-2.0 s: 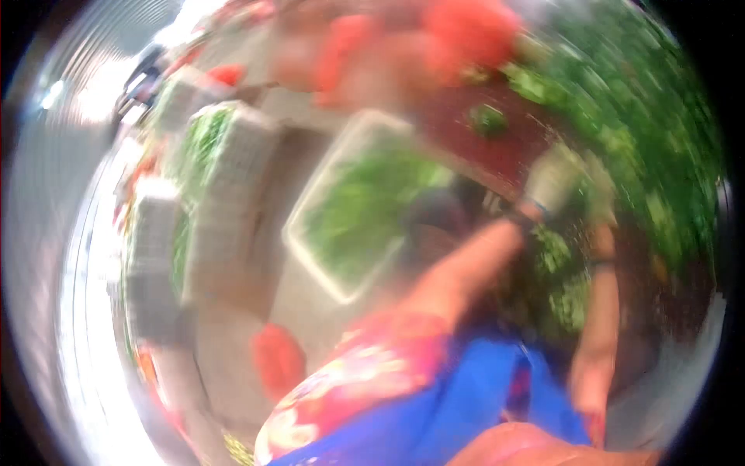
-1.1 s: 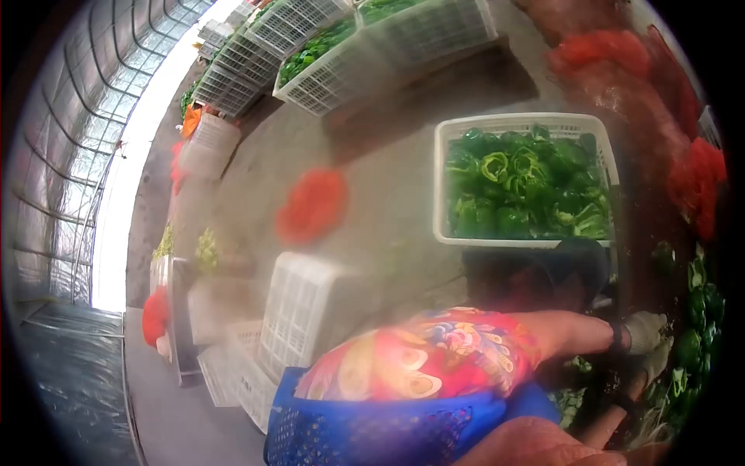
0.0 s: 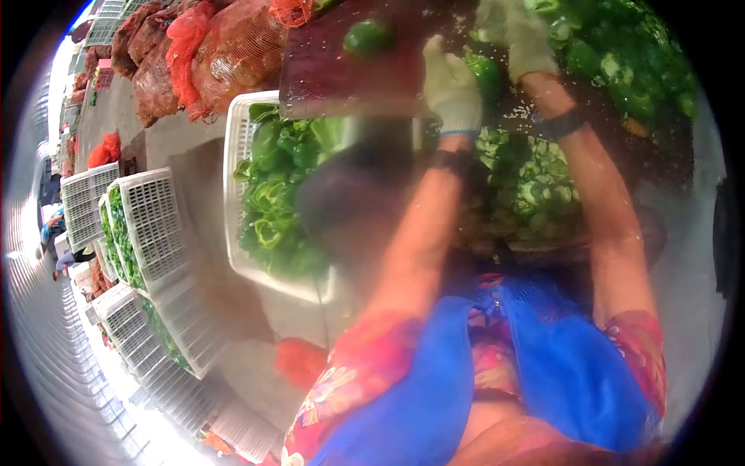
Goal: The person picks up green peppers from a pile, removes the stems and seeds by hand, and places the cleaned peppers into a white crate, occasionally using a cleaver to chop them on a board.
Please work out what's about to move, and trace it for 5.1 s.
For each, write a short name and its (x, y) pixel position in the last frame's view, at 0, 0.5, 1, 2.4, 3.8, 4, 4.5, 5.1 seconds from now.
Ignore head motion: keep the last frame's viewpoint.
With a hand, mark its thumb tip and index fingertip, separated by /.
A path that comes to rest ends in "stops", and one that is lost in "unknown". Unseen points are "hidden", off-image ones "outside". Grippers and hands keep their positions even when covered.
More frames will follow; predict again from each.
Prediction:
green bell pepper: (483, 72) (479, 79) (475, 86) (497, 86) hidden hidden (476, 35) (476, 35)
left hand: (450, 57)/(439, 42) (468, 64)/(452, 46) (488, 106)/(466, 79) (491, 96)/(494, 61) unknown
right hand: (510, 9)/outside (476, 11)/outside (458, 44)/(452, 32) (499, 51)/(496, 36) unknown

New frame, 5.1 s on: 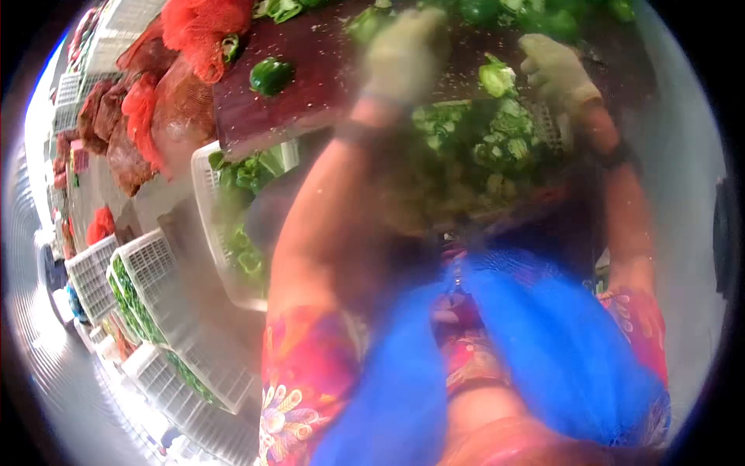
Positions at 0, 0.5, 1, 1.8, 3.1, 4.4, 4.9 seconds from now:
green bell pepper with pale open end: (497, 77) (490, 73) (455, 84) (434, 75) (422, 83) (430, 143) (456, 155)
left hand: (441, 39)/(434, 25) (505, 86)/(480, 54) (463, 103)/(438, 57) (439, 77)/(421, 64) (421, 86)/(407, 65) (417, 122)/(407, 107) (455, 142)/(451, 122)
right hand: (526, 36)/(518, 40) (501, 70)/(489, 52) (466, 57)/(447, 66) (439, 72)/(439, 46) (432, 73)/(426, 59) (444, 135)/(436, 131) (485, 146)/(468, 90)

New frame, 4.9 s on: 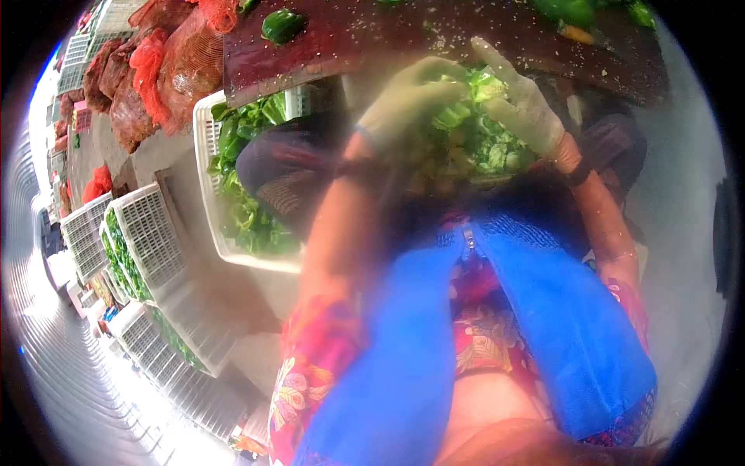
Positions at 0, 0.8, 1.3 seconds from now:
green bell pepper with pale open end: (461, 99) (463, 108) (151, 180)
left hand: (461, 89)/(459, 73) (449, 89)/(452, 83) (156, 164)/(153, 154)
right hand: (491, 99)/(478, 47) (464, 103)/(448, 91) (466, 89)/(458, 81)

